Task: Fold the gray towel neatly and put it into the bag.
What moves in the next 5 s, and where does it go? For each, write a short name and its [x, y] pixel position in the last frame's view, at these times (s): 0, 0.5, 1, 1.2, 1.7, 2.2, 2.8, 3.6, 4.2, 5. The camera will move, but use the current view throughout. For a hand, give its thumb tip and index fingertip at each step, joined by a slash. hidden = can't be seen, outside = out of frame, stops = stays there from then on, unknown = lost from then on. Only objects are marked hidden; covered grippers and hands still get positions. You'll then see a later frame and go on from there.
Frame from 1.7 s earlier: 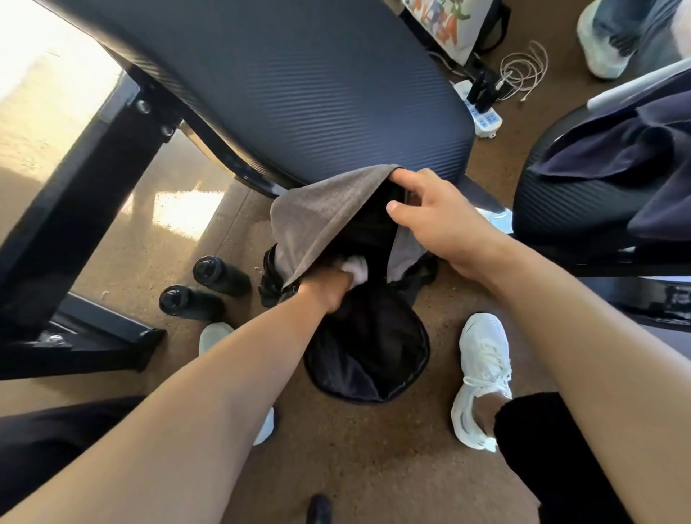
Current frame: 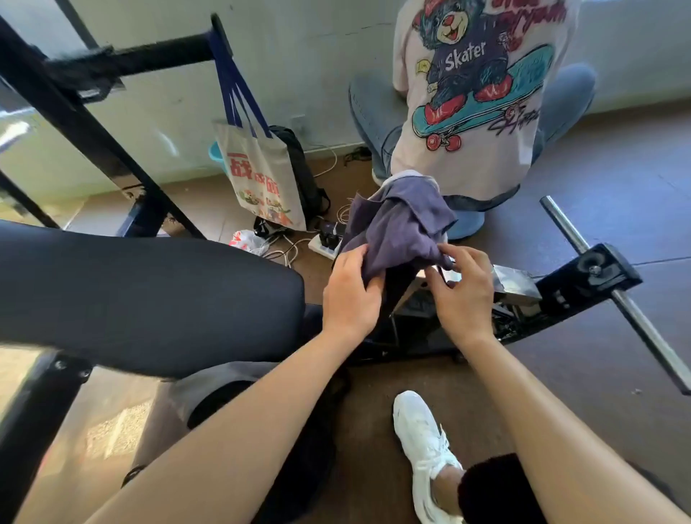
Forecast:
dark purple towel: [397, 227] [319, 277] [268, 432] [260, 484] outside outside outside outside outside outside
left hand: [380, 273]/[369, 246] [276, 199]/[292, 218] [227, 355]/[243, 372] [218, 431]/[239, 434] outside outside outside outside outside outside
right hand: [427, 270]/[439, 245] [405, 271]/[423, 232] [303, 420]/[277, 398] [283, 468]/[263, 481] outside outside [295, 507]/[278, 522] outside [322, 451]/[308, 462] [345, 436]/[363, 412]

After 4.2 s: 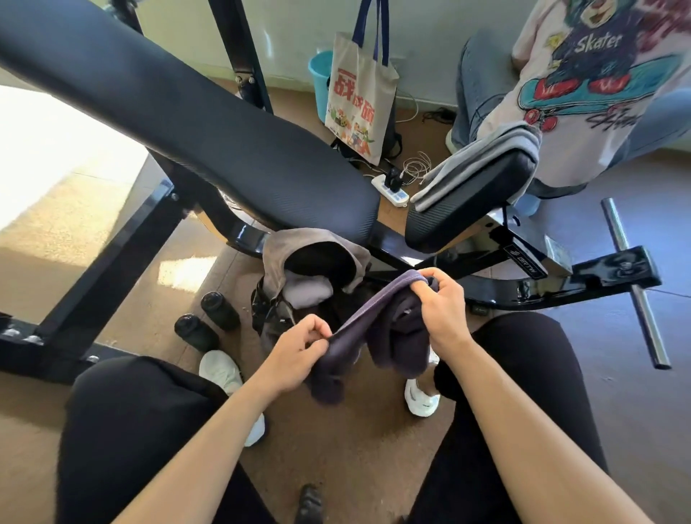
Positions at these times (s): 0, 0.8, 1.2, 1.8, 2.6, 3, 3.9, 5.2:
dark purple towel: [373, 330] [362, 330] [355, 356] [344, 354] [334, 361] [325, 367] [299, 350] [320, 343]
left hand: [328, 342]/[330, 341] [295, 306]/[298, 330] [314, 305]/[322, 324] [335, 320]/[341, 321] [333, 330]/[339, 321] [310, 332]/[318, 334] [226, 317]/[229, 312] [240, 310]/[238, 315]
right hand: [414, 279]/[407, 279] [421, 284]/[436, 275] [391, 283]/[385, 279] [353, 318]/[349, 312] [357, 331]/[341, 328] [345, 356]/[324, 338] [373, 325]/[382, 333] [408, 313]/[407, 304]

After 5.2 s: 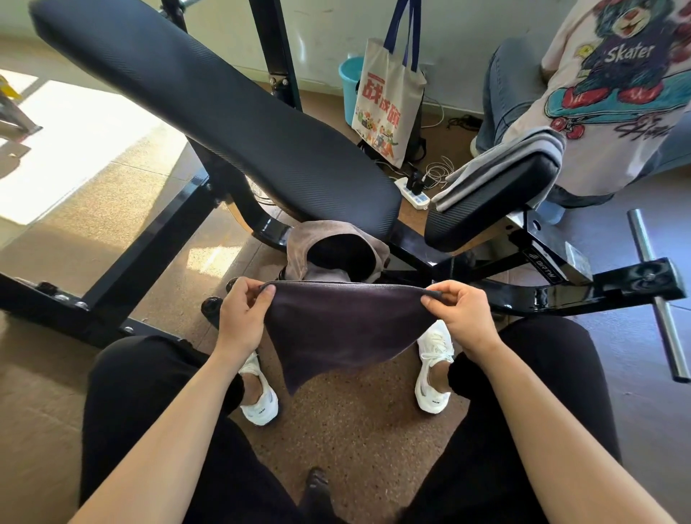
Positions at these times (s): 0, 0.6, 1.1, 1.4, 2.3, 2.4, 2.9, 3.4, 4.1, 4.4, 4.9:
dark purple towel: [340, 322] [355, 325] [346, 360] [346, 334] [361, 343] [362, 344] [367, 341] [368, 339] [359, 322] [349, 333] [371, 313]
left hand: [270, 286]/[267, 291] [317, 314]/[310, 318] [347, 325]/[348, 327] [316, 304]/[322, 314] [330, 334]/[332, 329] [335, 340]/[334, 333] [325, 336]/[317, 337] [321, 331]/[332, 326] [329, 323]/[331, 304] [344, 308]/[347, 306] [349, 363]/[353, 351]
right hand: [425, 300]/[424, 292] [383, 304]/[393, 300] [342, 340]/[349, 312] [362, 330]/[357, 307] [378, 329]/[370, 312] [379, 329]/[372, 312] [393, 324]/[385, 307] [399, 326]/[383, 306] [386, 304]/[381, 304] [364, 332]/[364, 311] [384, 260]/[379, 271]

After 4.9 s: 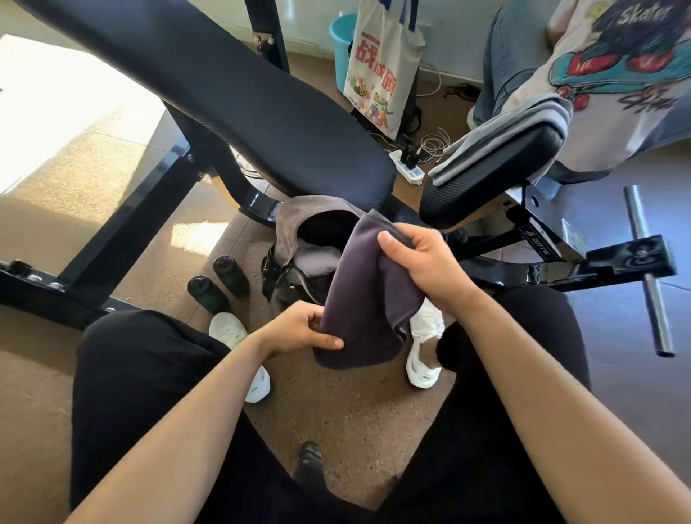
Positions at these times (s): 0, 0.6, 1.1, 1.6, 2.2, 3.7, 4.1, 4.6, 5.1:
dark purple towel: [365, 294] [367, 286] [356, 300] [343, 320] [355, 292] [362, 302] [349, 322] [318, 253] [324, 260]
black and gray backpack: [308, 257] [308, 257] [308, 257] [308, 257] [308, 257] [308, 257] [308, 257] [308, 257] [345, 142]
left hand: [341, 345]/[346, 333] [291, 271]/[296, 275] [286, 271]/[293, 276] [338, 282]/[343, 290] [317, 271]/[317, 277] [355, 306]/[365, 298] [362, 337]/[360, 278] [314, 275]/[328, 238] [330, 280]/[343, 266]
right hand: [380, 238]/[375, 250] [444, 244]/[434, 252] [419, 259]/[414, 274] [349, 286]/[341, 299] [380, 270]/[364, 275] [374, 273]/[365, 266] [355, 286]/[347, 285] [356, 256]/[353, 238] [355, 198]/[346, 191]

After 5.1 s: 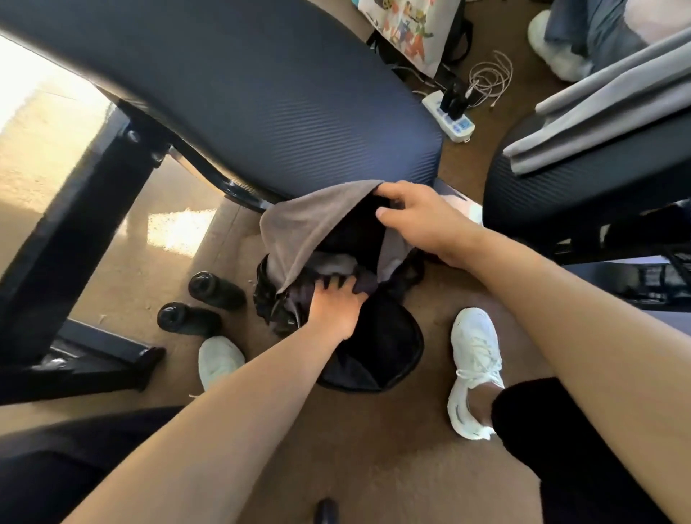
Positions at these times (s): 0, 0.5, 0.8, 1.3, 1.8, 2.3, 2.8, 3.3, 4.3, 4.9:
dark purple towel: [335, 287] [336, 313] [338, 305] [329, 301] stops
light gray towel: [605, 106] [605, 106] [605, 106] [605, 106] [605, 106] [605, 106] outside [624, 161] [356, 451] [398, 444]
black and gray backpack: [340, 286] [337, 293] [335, 293] [338, 294] [341, 296] [342, 308] stops
left hand: [344, 316]/[363, 290] [327, 333]/[336, 331] [326, 325]/[328, 290] [344, 332]/[348, 295] [366, 338]/[367, 325] [522, 242]/[534, 235] outside [656, 201]/[637, 208] outside [245, 486]/[258, 476]
right hand: [380, 212]/[363, 196] [379, 192]/[375, 207] [377, 208]/[359, 202] [374, 221]/[366, 200] [387, 244]/[376, 233] outside outside outside [461, 513]/[447, 518] [597, 487]/[577, 482]

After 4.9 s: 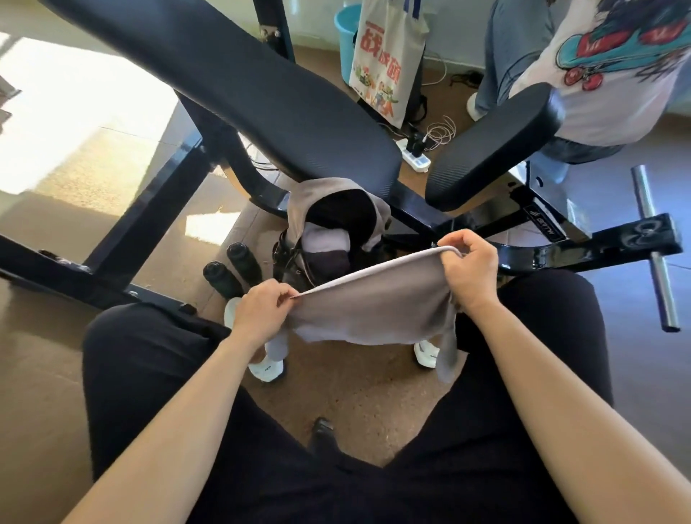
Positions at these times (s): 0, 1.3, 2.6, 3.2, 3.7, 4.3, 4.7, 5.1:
light gray towel: [373, 303] [361, 314] [363, 321] [358, 349] [359, 321] [357, 345] [380, 313] [378, 289]
left hand: [292, 294]/[297, 294] [315, 294]/[324, 282] [342, 301]/[346, 297] [362, 317]/[363, 298] [348, 298]/[348, 294] [346, 321]/[352, 307] [342, 331]/[353, 331] [308, 292]/[317, 293]
right hand: [449, 253]/[439, 247] [410, 278]/[399, 284] [378, 294]/[377, 287] [375, 295]/[369, 286] [382, 301]/[376, 271] [363, 293]/[364, 301] [413, 258]/[407, 267] [458, 240]/[452, 243]

